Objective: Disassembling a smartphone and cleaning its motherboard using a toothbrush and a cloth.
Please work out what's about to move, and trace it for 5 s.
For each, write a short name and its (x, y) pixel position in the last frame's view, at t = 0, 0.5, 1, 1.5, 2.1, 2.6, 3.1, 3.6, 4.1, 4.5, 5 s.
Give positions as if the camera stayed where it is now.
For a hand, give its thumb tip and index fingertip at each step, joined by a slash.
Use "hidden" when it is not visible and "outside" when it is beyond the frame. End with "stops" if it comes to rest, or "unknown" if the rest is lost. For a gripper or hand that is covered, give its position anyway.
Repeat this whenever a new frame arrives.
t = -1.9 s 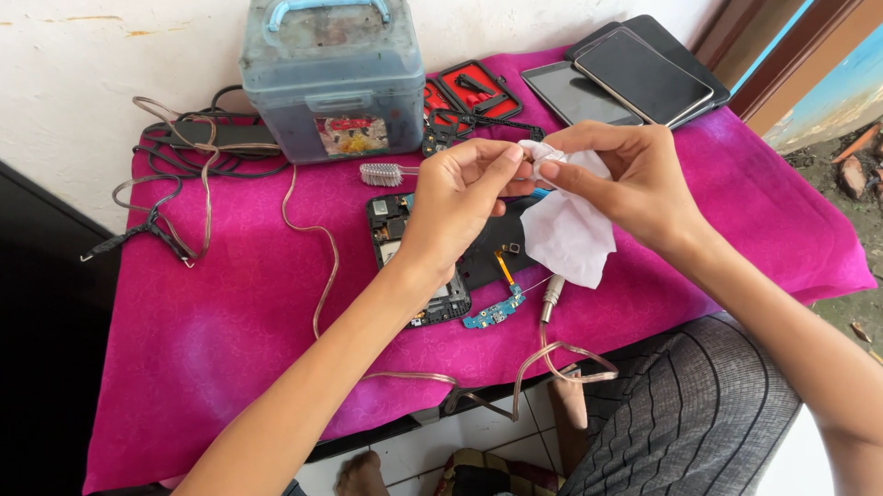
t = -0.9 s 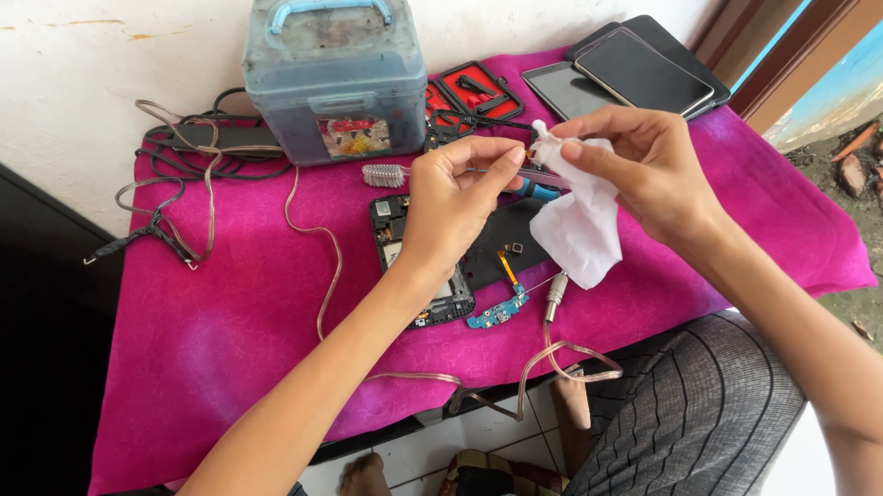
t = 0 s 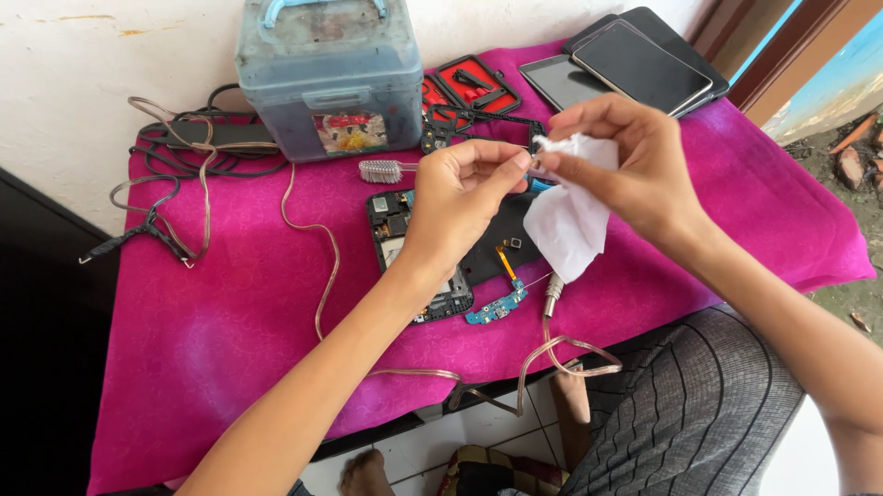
white cleaning cloth: (570, 218) (540, 200) (552, 206) (553, 202) (547, 194) (554, 198) (556, 201) (560, 207) (561, 207) (569, 206) (569, 204)
tiny black phone part with orange flex connector: (535, 161) (532, 159) (544, 165) (543, 157) (543, 149) (531, 163) (523, 175) hidden hidden hidden hidden
left hand: (532, 156)/(528, 149) (525, 155)/(527, 154) (549, 174)/(543, 164) (544, 161)/(546, 158) (511, 141)/(511, 147) (533, 176)/(515, 122) (519, 186)/(491, 101) (521, 201)/(521, 100) (521, 197)/(531, 109) (525, 201)/(525, 102) (498, 187)/(516, 125)
right hand: (534, 166)/(546, 126) (547, 161)/(544, 149) (543, 169)/(548, 117) (539, 166)/(555, 99) (551, 153)/(564, 131) (542, 167)/(541, 140) (534, 183)/(534, 154) (535, 189)/(531, 159) (541, 180)/(534, 147) (542, 203)/(532, 142) (545, 182)/(547, 150)

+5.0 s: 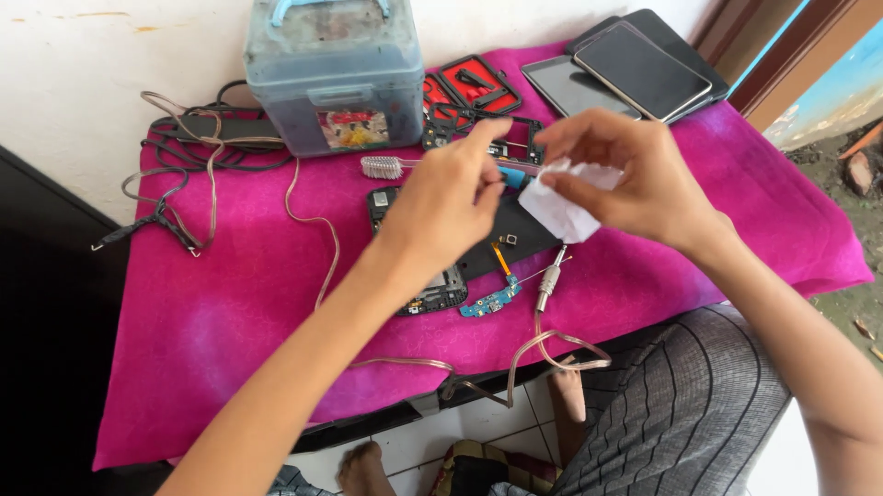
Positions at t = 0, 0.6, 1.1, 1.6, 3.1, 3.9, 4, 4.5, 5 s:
white cleaning cloth: (563, 204) (614, 188) (580, 223) (607, 208) (568, 204) (586, 209) (589, 204) (576, 208) (589, 201)
tiny black phone part with orange flex connector: hidden (356, 217) (343, 233) stops
small square camera module: (510, 240) (511, 239) (520, 189) (557, 174) hidden (534, 154) (531, 155) (540, 159) (539, 140)
left hand: (495, 186)/(514, 125) (346, 236)/(355, 210) (391, 145)/(398, 139) (548, 179)/(555, 184) (532, 172)/(530, 179) (525, 153)/(528, 159) (519, 149)/(525, 156) (533, 167)/(539, 168) (539, 152)/(533, 147)
right hand: (540, 182)/(542, 150) (518, 244)/(510, 237) (534, 202)/(527, 185) (559, 190)/(558, 168) (533, 177)/(540, 165) (535, 175)/(548, 145) (541, 166)/(556, 131) (541, 172)/(547, 143) (549, 167)/(561, 136)

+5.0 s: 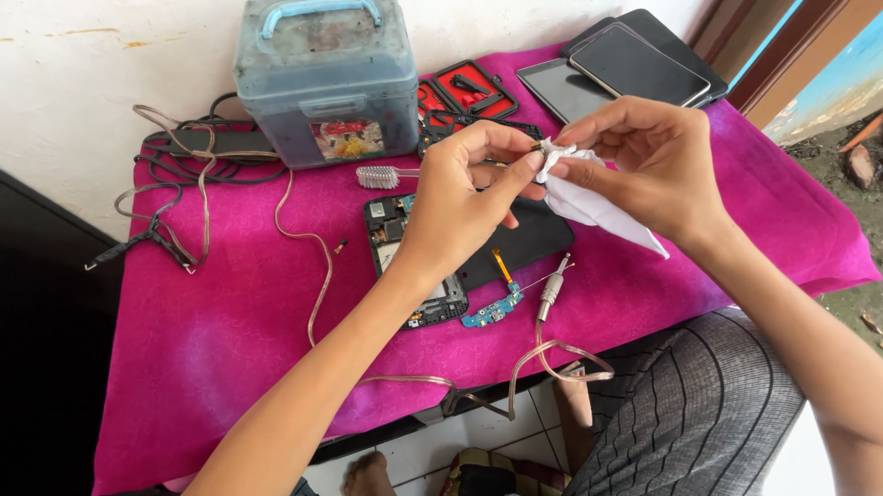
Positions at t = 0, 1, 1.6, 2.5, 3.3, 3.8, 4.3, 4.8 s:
white cleaning cloth: (593, 207) (594, 207) (589, 212) (582, 209) (595, 208) (592, 216) (574, 199) (588, 178)
small square camera module: (539, 146) hidden (546, 165) (540, 176) (538, 172) (547, 172) (546, 167) (545, 162)
left hand: (540, 158)/(533, 153) (542, 172)/(549, 131) (550, 172)/(557, 151) (537, 191)/(538, 99) (534, 181)/(533, 100) (551, 185)/(536, 93) (529, 190)/(530, 83) (542, 172)/(553, 124)
right hand: (551, 172)/(562, 140) (561, 165)/(569, 142) (559, 165)/(597, 135) (554, 179)/(571, 85) (557, 181)/(564, 163) (558, 172)/(568, 154) (551, 178)/(540, 179) (574, 148)/(577, 144)

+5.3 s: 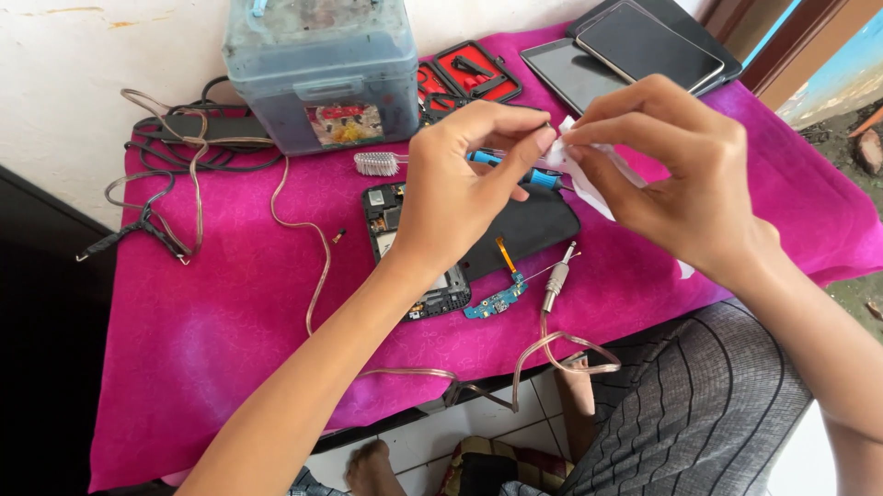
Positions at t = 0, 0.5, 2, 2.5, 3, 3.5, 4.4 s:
white cleaning cloth: (593, 186) (598, 199) (593, 212) (594, 216) (585, 220) stops
left hand: (548, 139)/(551, 126) (563, 161)/(562, 146) (552, 145)/(552, 141) (547, 138)/(549, 144) (544, 139)/(549, 142) (543, 131)/(554, 130) (548, 138)/(557, 136)
right hand: (576, 141)/(572, 140) (575, 129)/(586, 128) (560, 144)/(568, 130) (563, 146)/(568, 135) (560, 147)/(562, 133) (565, 145)/(565, 143) (555, 153)/(571, 121)

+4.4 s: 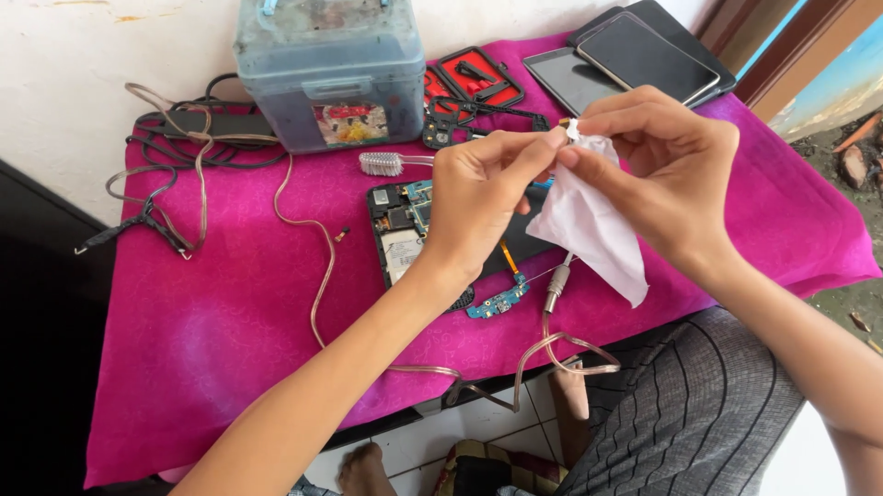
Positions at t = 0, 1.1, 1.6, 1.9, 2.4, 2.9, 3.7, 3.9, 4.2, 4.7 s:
white cleaning cloth: (590, 225) (582, 236) (599, 238) (599, 240) (592, 240) (598, 242) (598, 241) (590, 246) (591, 255) (591, 238)
tiny black phone part with orange flex connector: (341, 236) (341, 236) hidden hidden hidden hidden hidden hidden hidden (556, 174)
small square camera module: (567, 125) (533, 113) (417, 261) (418, 260) (418, 260) (418, 260) hidden hidden hidden hidden
left hand: (557, 141)/(565, 139) (532, 125)/(529, 119) (414, 271)/(405, 267) (401, 251)/(398, 230) (343, 243)/(340, 232) (373, 227)/(369, 224) (556, 186)/(555, 179) (547, 190)/(553, 178) (552, 205)/(556, 180) (549, 184)/(542, 160)
right hand: (563, 156)/(579, 125) (546, 176)/(555, 158) (560, 174)/(572, 158) (560, 175)/(569, 161) (555, 177)/(567, 162) (556, 183)/(562, 168) (567, 186)/(578, 179) (559, 190)/(562, 165) (559, 200)/(578, 177) (571, 189)/(586, 133)

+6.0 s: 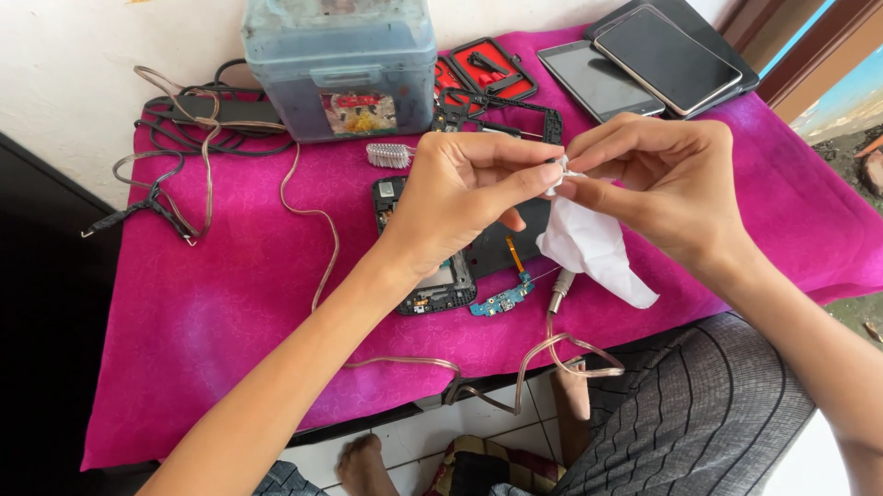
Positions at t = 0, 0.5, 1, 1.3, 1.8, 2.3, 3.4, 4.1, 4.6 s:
white cleaning cloth: (589, 242) (592, 235) (597, 248) (595, 249) (615, 229) (609, 239) (616, 242) (602, 244) (600, 246)
tiny black phone part with orange flex connector: (557, 165) (550, 153) (555, 161) (559, 167) (564, 176) hidden hidden (430, 249) (430, 254)
left hand: (558, 174)/(564, 161) (544, 160)/(549, 141) (566, 182)/(572, 171) (566, 188)/(572, 174) (553, 180)/(564, 170) (558, 181)/(564, 170) (447, 241)/(443, 249) (417, 258)/(423, 253) (423, 261)/(429, 251)
right hand: (559, 189)/(569, 173) (571, 181)/(582, 164) (565, 184)/(578, 170) (566, 188)/(582, 155) (589, 162)/(596, 149) (568, 185)/(575, 159) (570, 182)/(571, 163) (553, 191)/(553, 172) (551, 197)/(549, 175)

